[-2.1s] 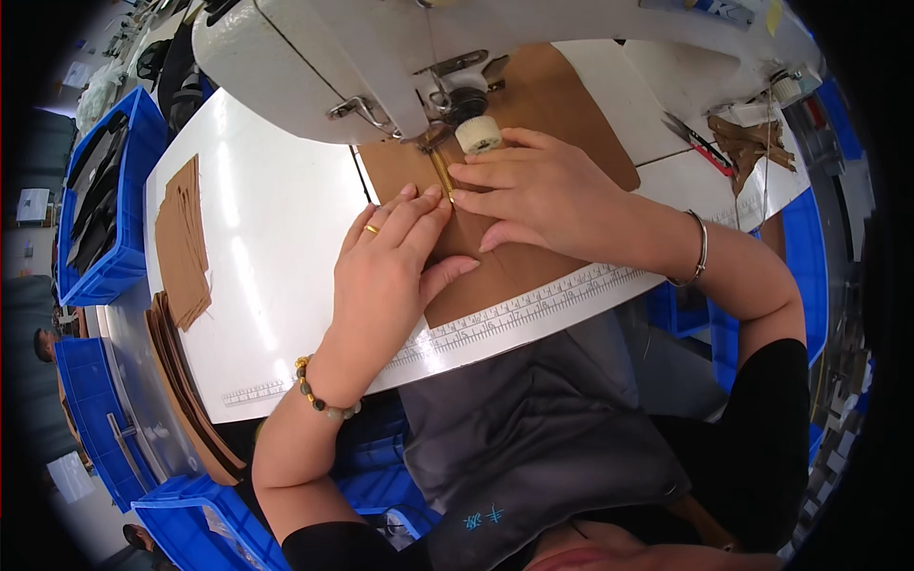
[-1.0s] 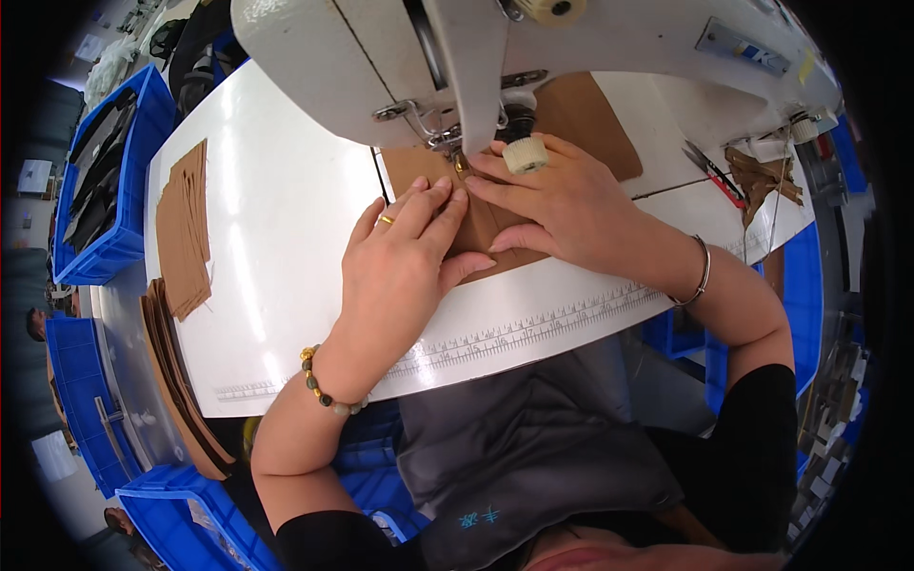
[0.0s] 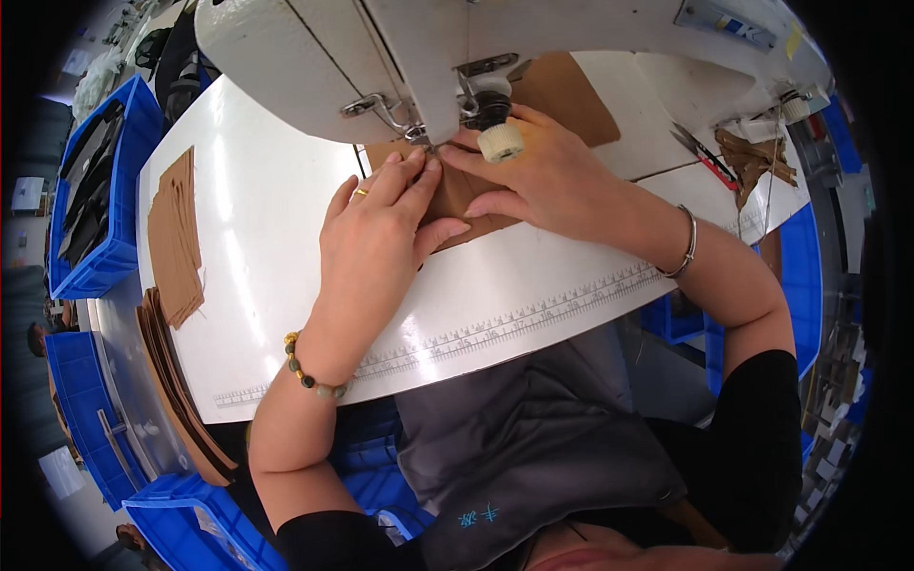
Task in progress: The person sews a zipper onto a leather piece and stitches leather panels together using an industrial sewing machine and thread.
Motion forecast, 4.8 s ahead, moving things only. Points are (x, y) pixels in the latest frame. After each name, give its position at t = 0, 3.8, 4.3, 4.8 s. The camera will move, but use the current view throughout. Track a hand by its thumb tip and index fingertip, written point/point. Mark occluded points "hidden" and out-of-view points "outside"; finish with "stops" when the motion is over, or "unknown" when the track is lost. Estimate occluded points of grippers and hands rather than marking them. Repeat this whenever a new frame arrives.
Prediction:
brown leather panel with sewn zipper: (478, 178) (535, 197) stops

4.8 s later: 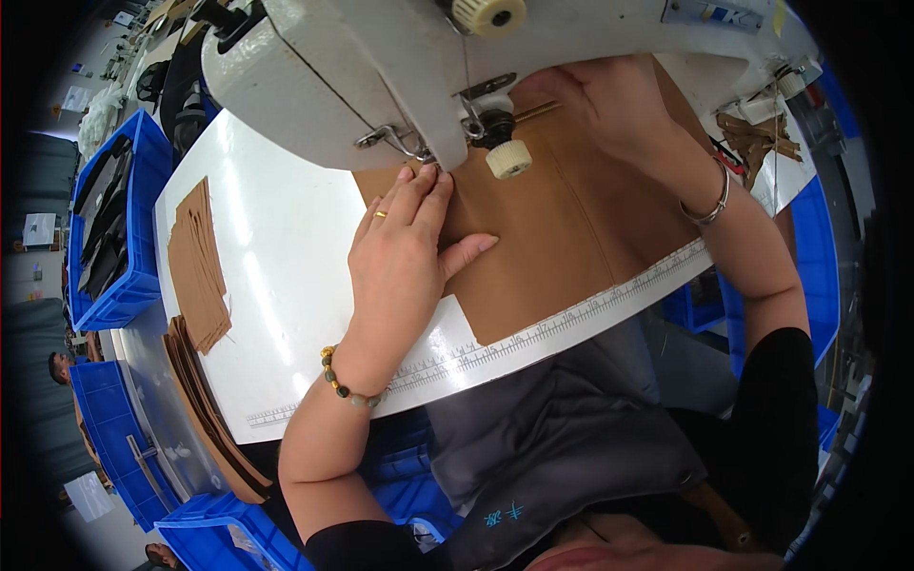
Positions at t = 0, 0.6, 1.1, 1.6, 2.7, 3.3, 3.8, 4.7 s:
brown leather panel with sewn zipper: (543, 197) (543, 195) (571, 158) (589, 151) (549, 283) (545, 291) (545, 280) (830, 258)
red and black thread snips: (728, 157) (728, 157) (728, 157) (728, 157) (699, 140) (504, 192) (633, 136) (685, 142)
left hand: (488, 238)/(441, 179) (489, 237)/(444, 176) (454, 221)/(448, 179) (475, 234)/(458, 184) (512, 386)/(506, 348) (520, 381)/(514, 348) (508, 377)/(503, 346) (461, 371)/(428, 335)
right hand: (526, 81)/(524, 72) (552, 176)/(585, 152) (362, 312)/(379, 130) (367, 302)/(352, 269) (707, 143)/(699, 117) (506, 204)/(507, 185) (630, 141)/(623, 121) unknown

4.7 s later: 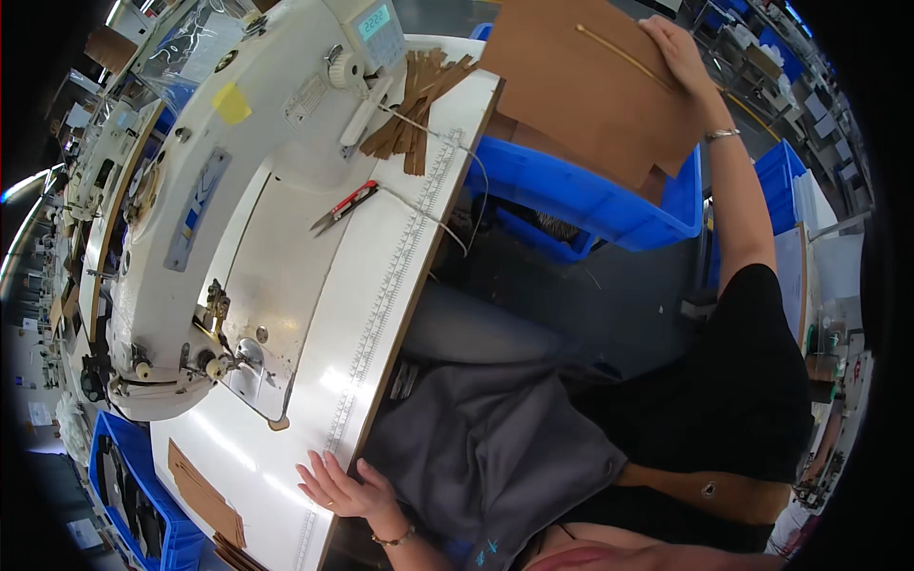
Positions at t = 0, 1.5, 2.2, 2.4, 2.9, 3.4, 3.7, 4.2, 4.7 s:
brown leather panel with sewn zipper: (588, 86) (540, 149) (540, 149) (540, 149) (540, 149) (540, 149) hidden hidden hidden
brown zipper with gold teeth: hidden hidden (358, 338) (362, 337) (368, 345) (342, 385) (359, 379) (356, 371) (351, 377)
small brown fabric piece: hidden (191, 503) (198, 502) (200, 500) (221, 490) (278, 461) (295, 426) (280, 406) (287, 414)
left hand: (357, 460)/(321, 453) (369, 451)/(336, 446) (218, 509)/(219, 512) (219, 511)/(219, 511) (234, 499)/(229, 478) (356, 464)/(342, 435) (305, 452)/(299, 439) (248, 411)/(253, 390) (287, 392)/(258, 374)
right hand: (637, 19)/(638, 26) (438, 12)/outside (345, 316)/(327, 323) (346, 315)/(330, 320) (349, 317)/(320, 322) (323, 368)/(293, 383) (318, 376)/(296, 389) (315, 372)/(299, 386) (313, 379)/(295, 378)

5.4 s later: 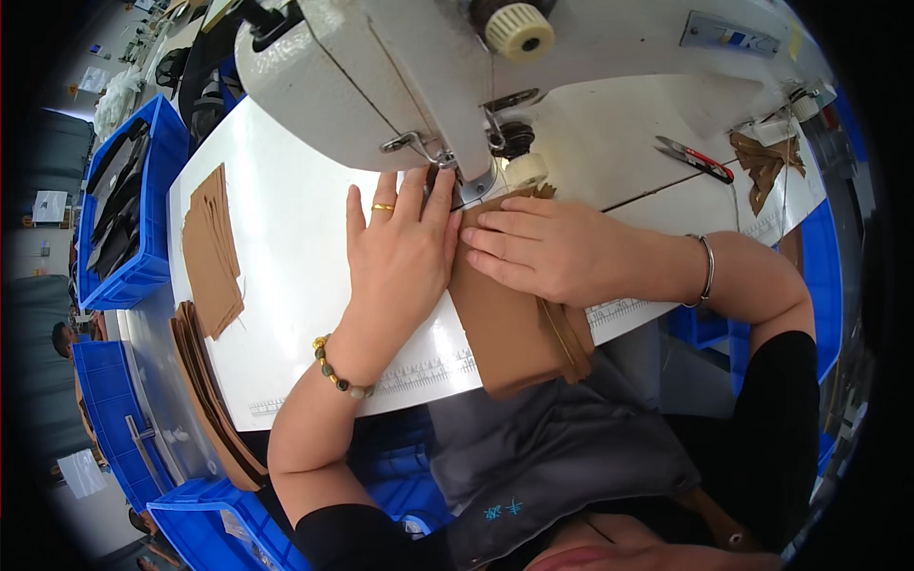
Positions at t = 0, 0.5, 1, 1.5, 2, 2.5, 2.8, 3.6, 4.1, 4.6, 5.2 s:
brown zipper with gold teeth: (551, 307) (554, 284) (549, 288) (547, 289) (539, 279) (543, 284) (540, 262) (600, 385) (602, 368) (520, 287) (537, 271)
small brown fabric piece: (514, 300) (525, 291) (514, 294) (517, 295) (529, 292) (529, 292) (531, 272) (533, 271) (534, 263) (517, 272) (522, 273)
left hand: (450, 212)/(440, 173) (421, 229)/(408, 199) (410, 250)/(428, 210) (459, 265)/(465, 213) (479, 262)/(458, 206) (486, 266)/(462, 204) (487, 245)/(456, 185) (491, 383)/(515, 353) (498, 263)/(470, 202) (499, 267)/(474, 204) (500, 270)/(471, 207)
right hand: (517, 275)/(476, 251) (512, 242)/(488, 224) (502, 253)/(485, 220) (503, 253)/(493, 222) (510, 226)/(501, 211) (512, 230)/(498, 211) (514, 210)/(499, 192) (566, 384)/(537, 355) (571, 355)/(554, 317) (527, 276)/(518, 262) (514, 247)/(509, 232)

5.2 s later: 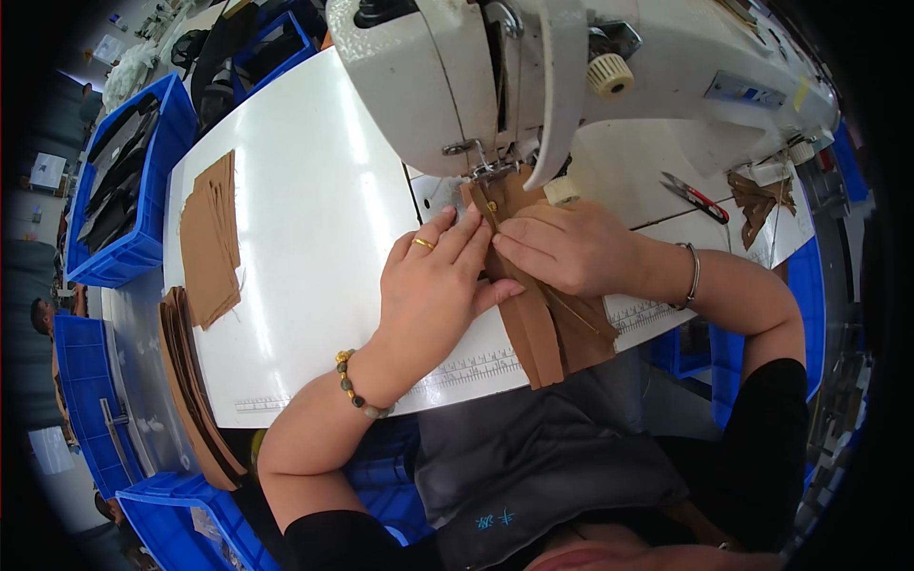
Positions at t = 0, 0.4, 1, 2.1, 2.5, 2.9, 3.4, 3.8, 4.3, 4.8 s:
brown zipper with gold teeth: (543, 288) (531, 285) (528, 286) (529, 281) (531, 275) (529, 271) (509, 277) stops
small brown fabric piece: (543, 285) (546, 287) (545, 288) (550, 294) (551, 288) (550, 280) (548, 262) (548, 263) (551, 263) (555, 291)
left hand: (506, 286)/(485, 222) (505, 290)/(476, 219) (500, 292)/(479, 214) (501, 293)/(484, 216) (498, 282)/(482, 200) (501, 279)/(513, 228) (492, 322)/(513, 278) (497, 323)/(518, 278) (499, 323)/(519, 280) (507, 347)/(518, 284)
right hand: (523, 264)/(520, 250) (517, 253)/(510, 236) (525, 259)/(503, 234) (535, 267)/(508, 237) (534, 255)/(507, 225) (545, 269)/(522, 226) (550, 397)/(537, 367) (549, 399)/(532, 369) (553, 406)/(543, 373) (511, 276)/(497, 228)

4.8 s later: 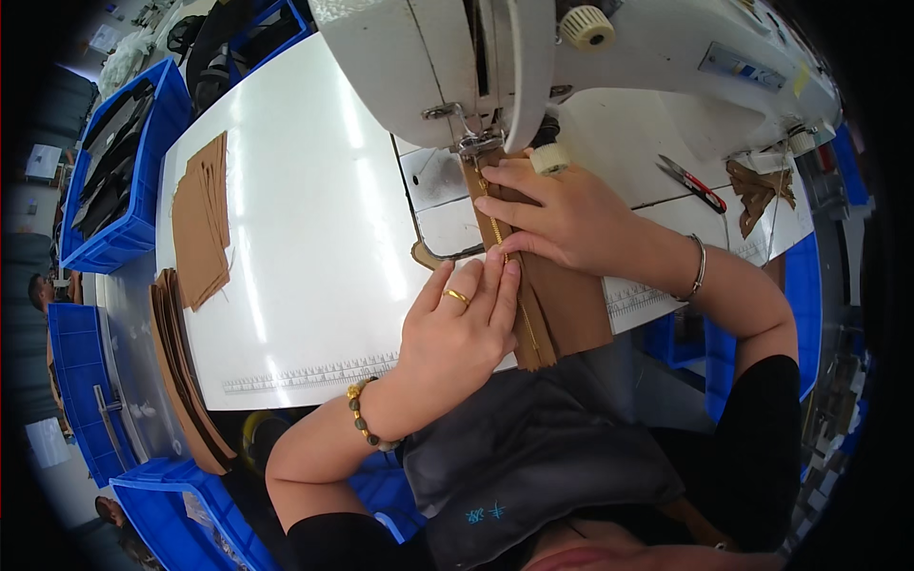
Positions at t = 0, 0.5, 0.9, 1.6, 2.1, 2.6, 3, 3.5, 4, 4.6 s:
brown zipper with gold teeth: (506, 257) (505, 260) (515, 256) (513, 262) (512, 289) (502, 268) (493, 250) (482, 227) stops
small brown fabric piece: (547, 271) (547, 273) (541, 250) (546, 264) (585, 312) (576, 312) (576, 313) (592, 314) stops
brown leather panel with slot: hidden hidden (168, 377) (144, 368) (475, 338) (459, 336) (458, 336) (465, 298) stops
left hand: (497, 328)/(508, 263) (527, 391)/(519, 337) (190, 348)/(173, 344) (139, 374)/(131, 360) (545, 391)/(546, 311) (486, 268)/(468, 205) (481, 235)/(469, 184) (446, 157)/(435, 155) (460, 231)/(448, 179) (474, 245)/(465, 186)
right hand: (502, 255)/(488, 206) (509, 281)/(485, 212) (519, 277)/(488, 206) (511, 268)/(491, 202) (516, 253)/(497, 219) (520, 254)/(497, 207) (523, 252)/(499, 207) (523, 252)/(483, 215) (520, 251)/(477, 213) (530, 252)/(499, 218)

